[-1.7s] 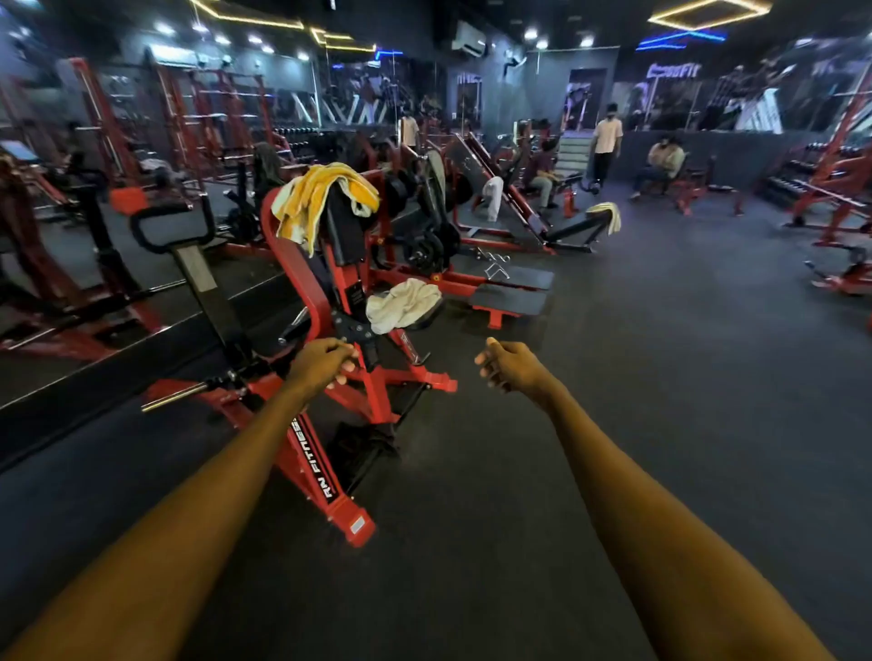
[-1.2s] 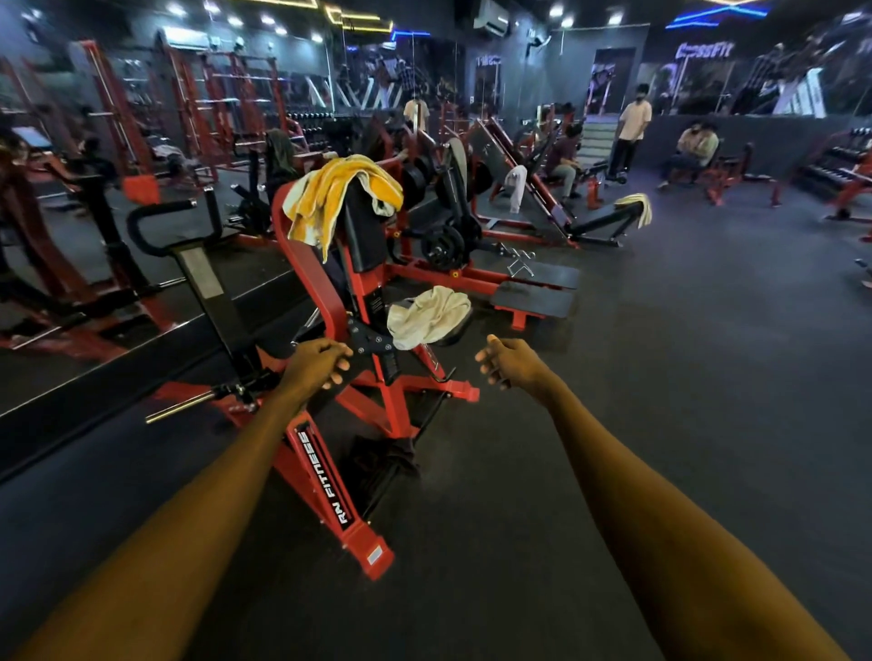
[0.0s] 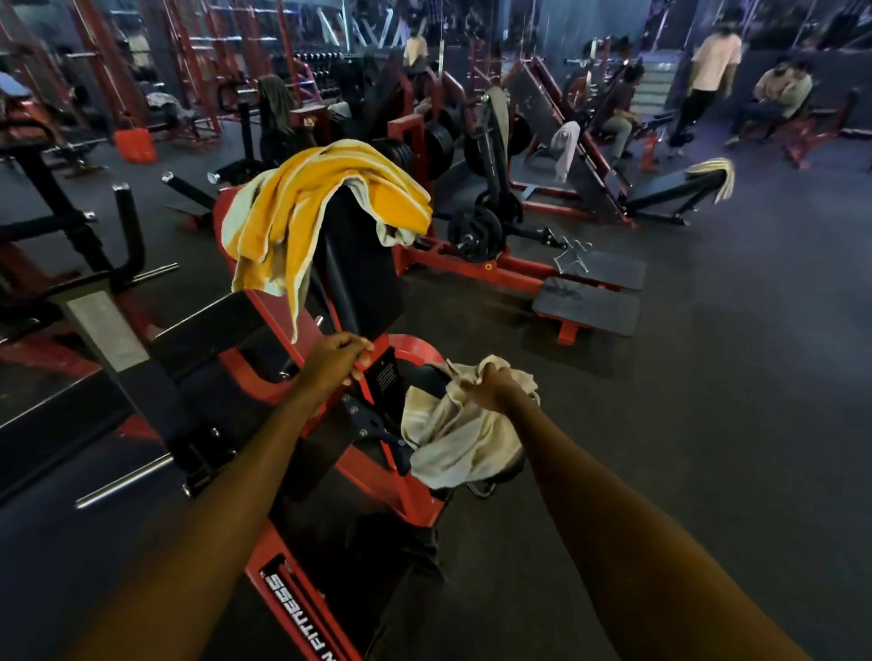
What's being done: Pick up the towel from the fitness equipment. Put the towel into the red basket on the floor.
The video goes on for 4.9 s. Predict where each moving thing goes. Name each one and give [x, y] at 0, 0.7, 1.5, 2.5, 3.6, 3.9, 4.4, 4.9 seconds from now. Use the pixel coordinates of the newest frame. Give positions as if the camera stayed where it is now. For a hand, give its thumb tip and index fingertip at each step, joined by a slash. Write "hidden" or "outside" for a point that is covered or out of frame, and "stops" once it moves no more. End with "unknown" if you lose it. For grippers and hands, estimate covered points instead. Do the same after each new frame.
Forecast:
beige towel: [466, 429] [473, 409] [501, 341] outside outside outside outside outside
yellow and white striped towel: [322, 207] [322, 207] [339, 214] [717, 344] outside outside outside outside
left hand: [364, 344]/[374, 350] [388, 282]/[396, 293] [353, 177]/[339, 166] [780, 265]/[746, 261] outside outside outside outside
right hand: [459, 383]/[488, 372] [446, 398]/[458, 393] [507, 307]/[512, 301] outside outside outside outside outside

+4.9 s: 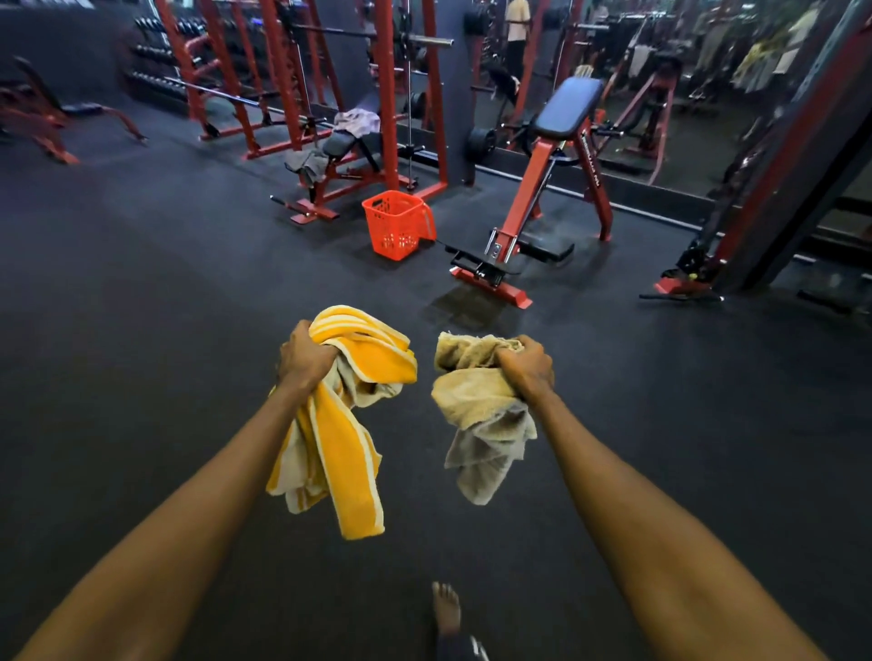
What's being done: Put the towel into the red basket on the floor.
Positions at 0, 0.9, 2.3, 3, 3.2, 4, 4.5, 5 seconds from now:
beige towel: [482, 406] [429, 224] [389, 139] [388, 146] [390, 165] [393, 160] [393, 160] hidden
yellow and white striped towel: [341, 406] [352, 251] [352, 157] [359, 155] [366, 161] [396, 201] [392, 215] [392, 215]
left hand: [337, 340]/[320, 330] [343, 195]/[337, 195] [345, 118]/[341, 120] [357, 122]/[354, 124] [364, 131]/[362, 132] [388, 182]/[383, 182] [382, 165]/[384, 163] [335, 111]/[338, 110]
right hand: [500, 352]/[500, 349] [433, 192]/[436, 194] [395, 124]/[397, 127] [394, 139]/[395, 141] [394, 159]/[396, 163] [406, 176]/[404, 179] [393, 162]/[390, 162] [349, 115]/[347, 115]

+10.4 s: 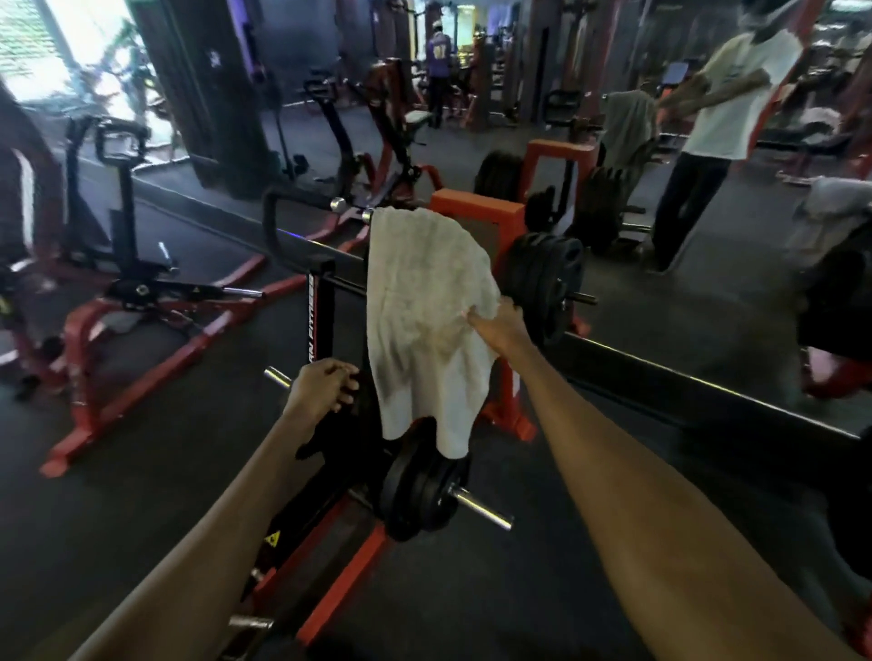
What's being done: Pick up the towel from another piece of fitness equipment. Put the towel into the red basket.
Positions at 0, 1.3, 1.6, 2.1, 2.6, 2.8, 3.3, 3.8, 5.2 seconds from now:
grey-green towel: [429, 324] [497, 317] [587, 415] [750, 660] outside outside outside outside hidden
left hand: [341, 373]/[355, 377] [424, 322]/[439, 326] [519, 322]/[532, 329] [726, 384]/[746, 396] outside outside outside unknown
right hand: [464, 312]/[496, 302] [624, 249]/[597, 252] [637, 324]/[631, 372] [822, 525]/[820, 553] outside outside outside unknown

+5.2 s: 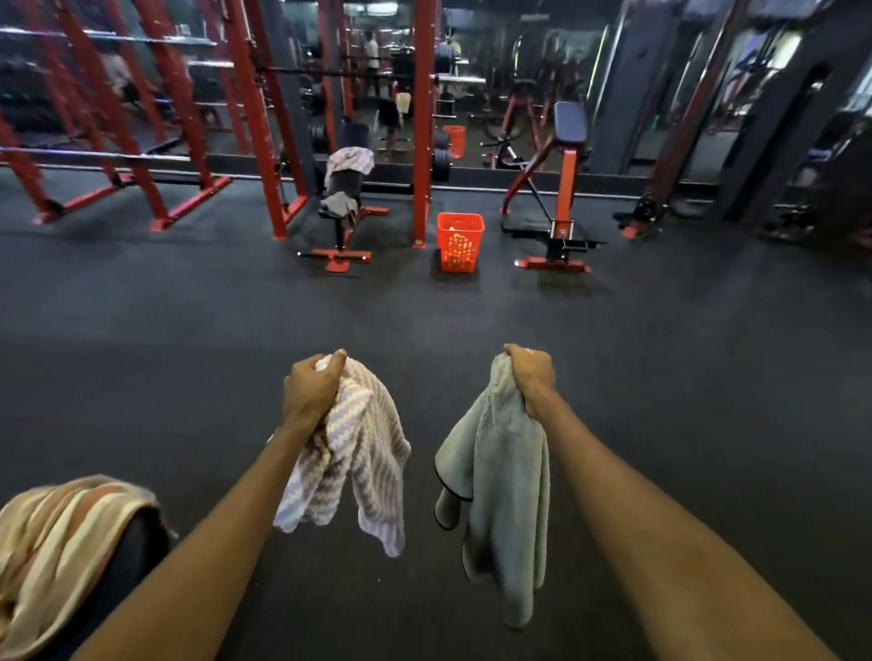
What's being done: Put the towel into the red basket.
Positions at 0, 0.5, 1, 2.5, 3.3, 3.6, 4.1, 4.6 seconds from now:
grey-green towel: [501, 480] [483, 352] [477, 265] [478, 171] [466, 150] [461, 167] [465, 184] hidden
pink and white striped towel: [352, 447] [391, 337] [408, 265] [438, 183] [434, 177] [437, 182] [450, 205] [449, 225]
left hand: [340, 349]/[343, 374] [394, 253]/[393, 272] [409, 200]/[409, 213] [443, 136]/[442, 144] [440, 134]/[438, 140] [442, 141]/[441, 148] [456, 166]/[456, 169] [456, 173]/[458, 174]
right hand: [502, 348]/[500, 365] [503, 269]/[501, 281] [492, 216]/[490, 225] [487, 147]/[486, 153] [472, 137]/[470, 140] [464, 157]/[464, 161] [467, 179]/[466, 177] [469, 178]/[467, 176]

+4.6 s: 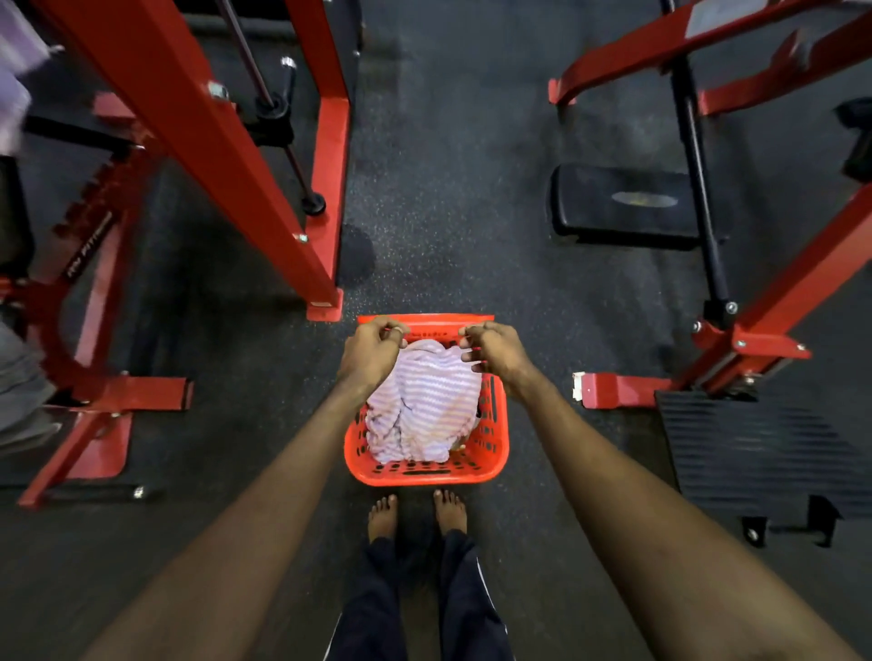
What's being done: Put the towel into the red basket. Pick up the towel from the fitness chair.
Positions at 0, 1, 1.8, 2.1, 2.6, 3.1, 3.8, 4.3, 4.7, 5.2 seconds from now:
right hand: [472, 335]/[462, 337] outside unknown

